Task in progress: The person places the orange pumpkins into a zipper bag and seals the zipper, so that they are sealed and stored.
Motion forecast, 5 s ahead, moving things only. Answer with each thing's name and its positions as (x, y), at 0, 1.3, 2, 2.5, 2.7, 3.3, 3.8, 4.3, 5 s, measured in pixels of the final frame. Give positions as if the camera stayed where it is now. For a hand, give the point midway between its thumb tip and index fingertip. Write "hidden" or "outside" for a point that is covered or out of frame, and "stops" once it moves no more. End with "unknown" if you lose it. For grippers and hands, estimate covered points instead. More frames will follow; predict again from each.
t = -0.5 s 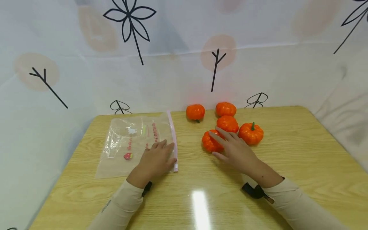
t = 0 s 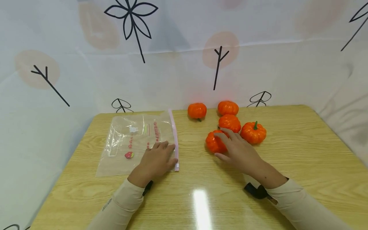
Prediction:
clear zipper bag with pink seal: (140, 143) (141, 146) (143, 145) (143, 145) (143, 146) (145, 145) (147, 145) (147, 145) (150, 147)
small orange pumpkin: (217, 142) (217, 145) (217, 146) (218, 147) (218, 148) (217, 149) (216, 151) stops
left hand: (181, 153) (183, 160) (180, 161) (178, 164) (178, 164) (178, 163) (181, 164) stops
right hand: (221, 145) (219, 150) (220, 150) (219, 148) (217, 148) (217, 152) (216, 150) (215, 148) (213, 149)

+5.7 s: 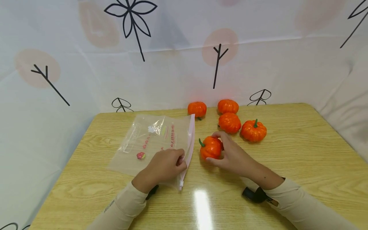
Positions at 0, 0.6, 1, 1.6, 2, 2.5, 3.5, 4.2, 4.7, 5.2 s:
clear zipper bag with pink seal: (155, 146) (159, 147) (158, 149) (163, 152) (166, 152) (164, 153) (160, 155) stops
small orange pumpkin: (211, 148) (207, 147) (203, 148) (201, 152) (200, 155) (198, 156) (190, 155) (187, 153) (183, 150) (183, 150)
left hand: (185, 165) (188, 167) (189, 165) (198, 169) (201, 170) (202, 172) (200, 167) (198, 167) stops
right hand: (215, 147) (213, 146) (211, 148) (208, 154) (208, 156) (207, 158) (206, 159) (205, 160) (206, 158) (210, 136)

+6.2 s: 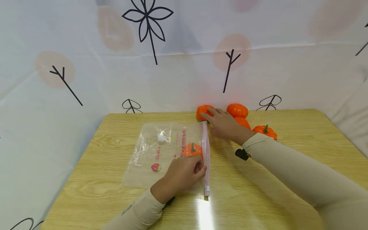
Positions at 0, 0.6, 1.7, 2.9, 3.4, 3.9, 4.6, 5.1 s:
small orange pumpkin: (206, 113) (204, 113) (211, 114) (218, 130) (219, 140) (216, 144) (213, 148) (213, 146)
right hand: (212, 120) (205, 116) (214, 116) (222, 129) (223, 138) (221, 141) stops

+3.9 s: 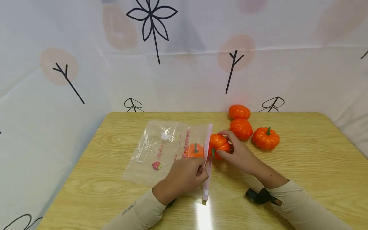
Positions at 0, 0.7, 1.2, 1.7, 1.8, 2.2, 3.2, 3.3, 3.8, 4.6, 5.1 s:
small orange pumpkin: (219, 146) (216, 149) (215, 148) (212, 146) (212, 146) (212, 147) (209, 147) (209, 147) (209, 148) (205, 149) (203, 151)
left hand: (205, 173) (206, 173) (208, 175) (208, 176) (208, 177) stops
right hand: (223, 142) (221, 144) (221, 143) (220, 144) (221, 144) (221, 145) (220, 144) (221, 145) (223, 146) (219, 152) (218, 154)

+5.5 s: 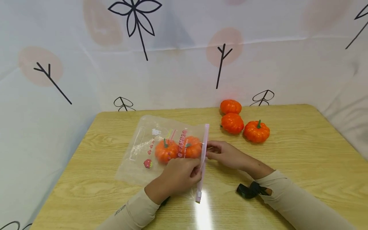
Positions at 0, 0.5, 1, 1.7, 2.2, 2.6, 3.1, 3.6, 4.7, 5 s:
small orange pumpkin: (232, 123) (232, 123) (232, 123) (231, 122) (232, 123) (231, 124) (230, 125) (228, 127) (225, 133) (225, 133)
right hand: (208, 151) (215, 143) (223, 132) (229, 129) (229, 130) (231, 129) (232, 130) (230, 132) (226, 136) (226, 136)

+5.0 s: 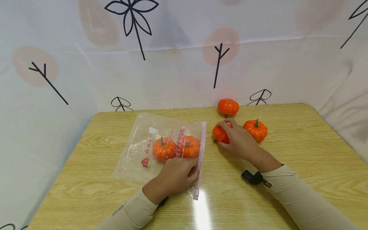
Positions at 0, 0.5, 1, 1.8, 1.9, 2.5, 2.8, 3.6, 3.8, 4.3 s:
small orange pumpkin: (223, 132) (221, 133) (221, 134) (219, 136) (219, 136) (219, 141) (219, 141) (217, 144) stops
right hand: (224, 135) (223, 133) (223, 132) (222, 131) (222, 131) (221, 132) (220, 132) (218, 134) (218, 135) (216, 136)

